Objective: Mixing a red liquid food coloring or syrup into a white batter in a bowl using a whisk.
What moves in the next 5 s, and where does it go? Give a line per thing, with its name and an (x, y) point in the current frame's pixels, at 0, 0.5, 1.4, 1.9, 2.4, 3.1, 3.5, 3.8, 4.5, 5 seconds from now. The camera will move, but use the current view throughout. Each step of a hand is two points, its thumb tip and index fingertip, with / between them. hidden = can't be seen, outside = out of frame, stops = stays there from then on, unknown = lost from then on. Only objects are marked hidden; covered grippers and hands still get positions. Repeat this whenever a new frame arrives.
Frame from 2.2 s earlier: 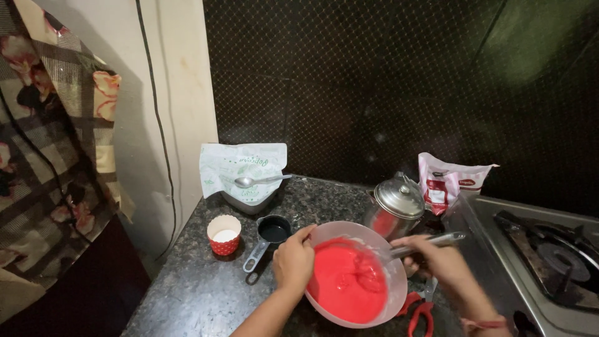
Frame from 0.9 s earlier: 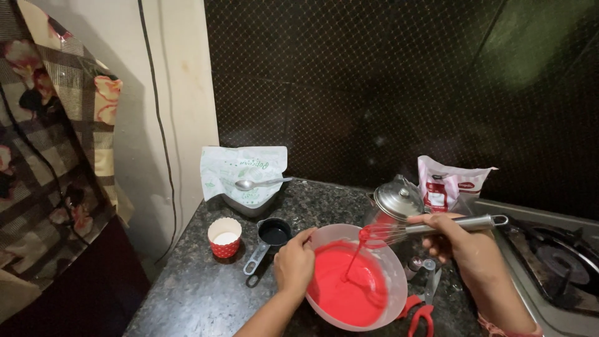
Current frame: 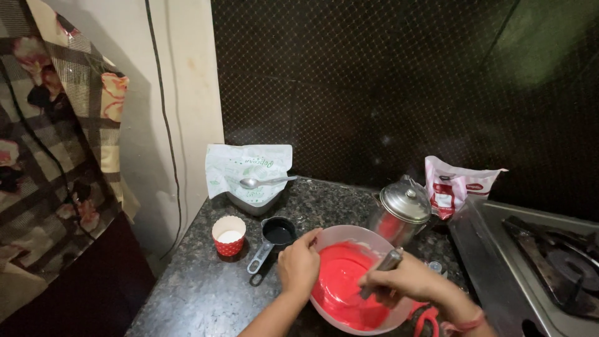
metal wire whisk: (374, 279) (371, 281) (364, 282) (366, 280) (364, 276) (380, 240) (355, 231) (335, 236) (386, 282) (399, 255)
right hand: (366, 277)/(368, 286) (363, 284)/(365, 292) (352, 287)/(346, 289) (349, 284)/(347, 289) (349, 274)/(345, 281) (375, 231)/(378, 233) (349, 221)/(350, 225) (331, 233)/(328, 236) (383, 289)/(377, 291) (398, 248)/(395, 255)

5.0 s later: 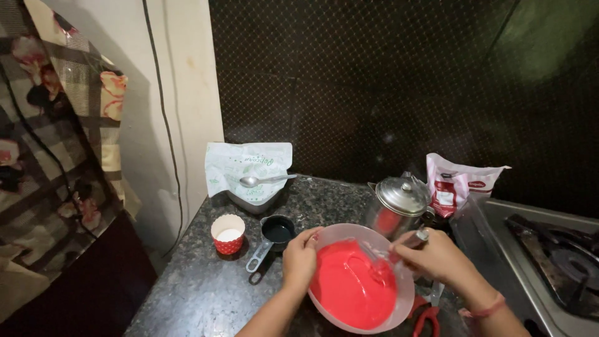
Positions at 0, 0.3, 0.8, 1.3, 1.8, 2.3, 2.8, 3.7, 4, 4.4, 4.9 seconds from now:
metal wire whisk: (397, 255) (385, 286) (384, 273) (382, 270) (381, 267) (383, 263) (385, 269) (362, 274) (383, 267) (366, 278) (362, 269)
right hand: (396, 247)/(393, 254) (376, 276)/(379, 288) (380, 270)/(385, 278) (377, 266)/(386, 276) (375, 262)/(386, 263) (371, 257)/(384, 270) (378, 264)/(381, 269) (349, 272)/(343, 277) (378, 264)/(384, 273) (356, 278)/(351, 288) (353, 268)/(349, 271)

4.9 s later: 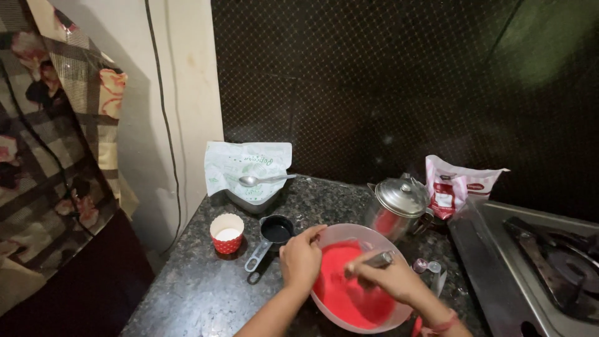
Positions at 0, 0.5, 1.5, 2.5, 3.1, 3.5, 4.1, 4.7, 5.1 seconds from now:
metal wire whisk: (363, 268) (420, 246) (386, 263) (382, 269) stops
black measuring cup with handle: (275, 231) (275, 231) (278, 234) (327, 214) (350, 235) (353, 239) (353, 237) (293, 209) (289, 233)
left hand: (315, 239)/(323, 226) (316, 228)/(317, 219) (274, 256)/(266, 233) (302, 237)/(314, 213) (326, 262)/(337, 234) (320, 257)/(339, 238) (322, 261)/(339, 238) (279, 228)/(280, 208) (273, 243)/(276, 227)
right hand: (355, 267)/(350, 270) (424, 234)/(413, 239) (391, 256)/(408, 234) (397, 258)/(396, 257) stops

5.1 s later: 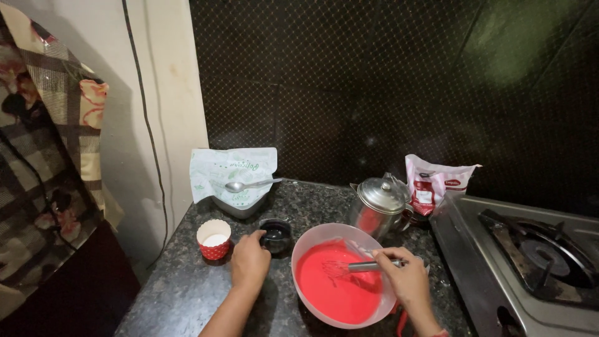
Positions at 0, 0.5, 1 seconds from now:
metal wire whisk: (362, 267) (361, 266) (373, 276)
left hand: (260, 247)/(262, 231) (268, 238)/(265, 227) (298, 248)/(308, 230)
right hand: (377, 254)/(378, 254) (372, 253)/(372, 263) (371, 270)/(374, 280)

